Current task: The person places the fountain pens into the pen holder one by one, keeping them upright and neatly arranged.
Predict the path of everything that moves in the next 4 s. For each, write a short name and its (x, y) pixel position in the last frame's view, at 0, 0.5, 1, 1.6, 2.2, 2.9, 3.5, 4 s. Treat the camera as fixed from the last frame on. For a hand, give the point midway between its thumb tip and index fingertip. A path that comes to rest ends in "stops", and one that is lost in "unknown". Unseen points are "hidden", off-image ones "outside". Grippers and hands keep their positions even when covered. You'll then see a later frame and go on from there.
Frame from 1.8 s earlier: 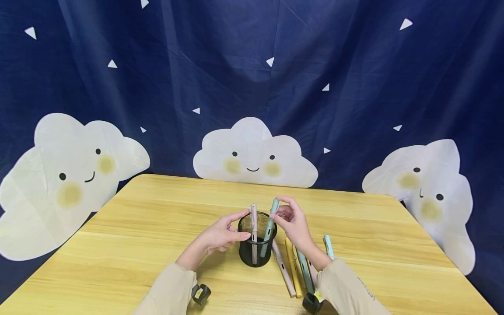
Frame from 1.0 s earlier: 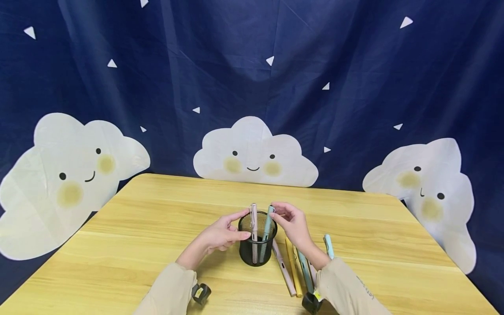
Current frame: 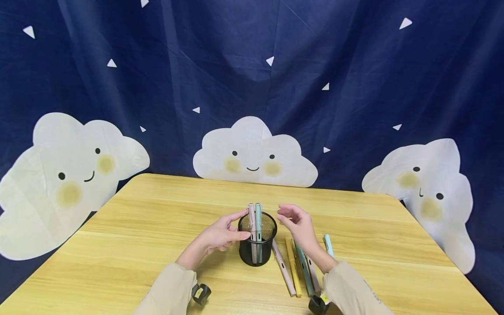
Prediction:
right hand: (276, 212) (289, 215) (298, 218) (307, 220) (314, 223) (320, 228) (325, 233) (326, 236)

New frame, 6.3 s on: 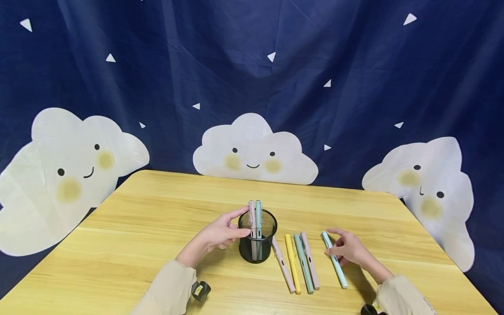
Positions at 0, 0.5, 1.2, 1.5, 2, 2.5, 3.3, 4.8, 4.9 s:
light blue fountain pen: (334, 260) (335, 260) (335, 259) (335, 258) (334, 254) (329, 247) (319, 241) (302, 215) (301, 213)
right hand: (326, 242) (327, 242) (329, 239) (327, 238) (326, 240) (322, 236) (315, 230) (303, 202) (303, 200)

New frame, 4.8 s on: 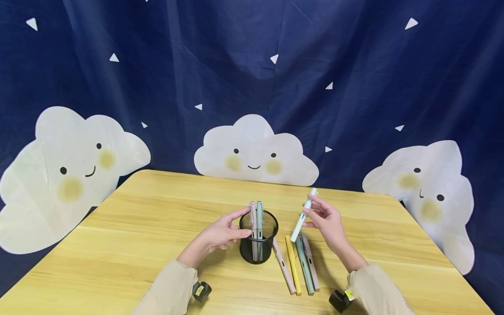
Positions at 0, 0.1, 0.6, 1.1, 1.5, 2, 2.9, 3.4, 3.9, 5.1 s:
light blue fountain pen: (303, 216) (303, 214) (296, 207) (287, 208) (280, 211) (274, 217) (271, 221) (270, 225) (269, 226) (266, 230)
right hand: (305, 203) (304, 201) (299, 196) (290, 199) (283, 202) (274, 207) (275, 201) (271, 205) (270, 207) (278, 212)

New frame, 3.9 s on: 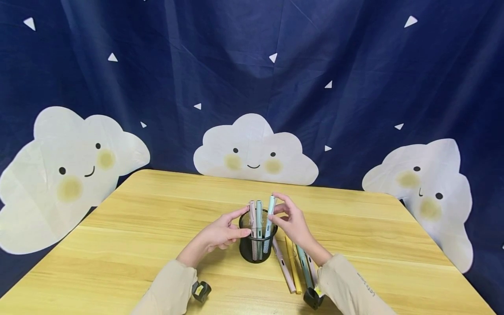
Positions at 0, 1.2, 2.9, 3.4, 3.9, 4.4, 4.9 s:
right hand: (269, 206) (278, 211) (301, 225) (302, 231) (304, 233) (303, 236) (304, 239)

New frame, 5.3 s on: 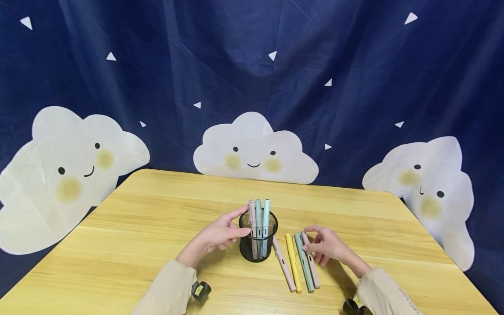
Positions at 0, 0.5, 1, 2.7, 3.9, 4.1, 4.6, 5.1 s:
pale pink fountain pen: (311, 260) (311, 259) (312, 258) (315, 255) (317, 251) (316, 249) (313, 242) (309, 232)
right hand: (303, 239) (303, 240) (303, 241) (307, 235) (309, 242) (309, 240) (308, 232) (306, 224)

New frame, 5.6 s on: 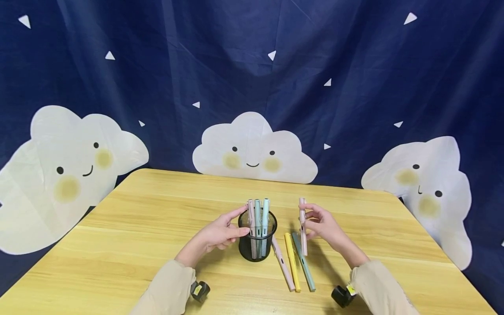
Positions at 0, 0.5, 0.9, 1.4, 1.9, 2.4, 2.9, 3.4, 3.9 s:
pale pink fountain pen: (303, 227) (298, 222) (296, 215) (292, 208) (289, 204) (284, 205) (283, 206) (279, 208) (278, 208)
right hand: (300, 217) (295, 211) (295, 204) (293, 196) (292, 193) (286, 195) (289, 191) (286, 193) (284, 195)

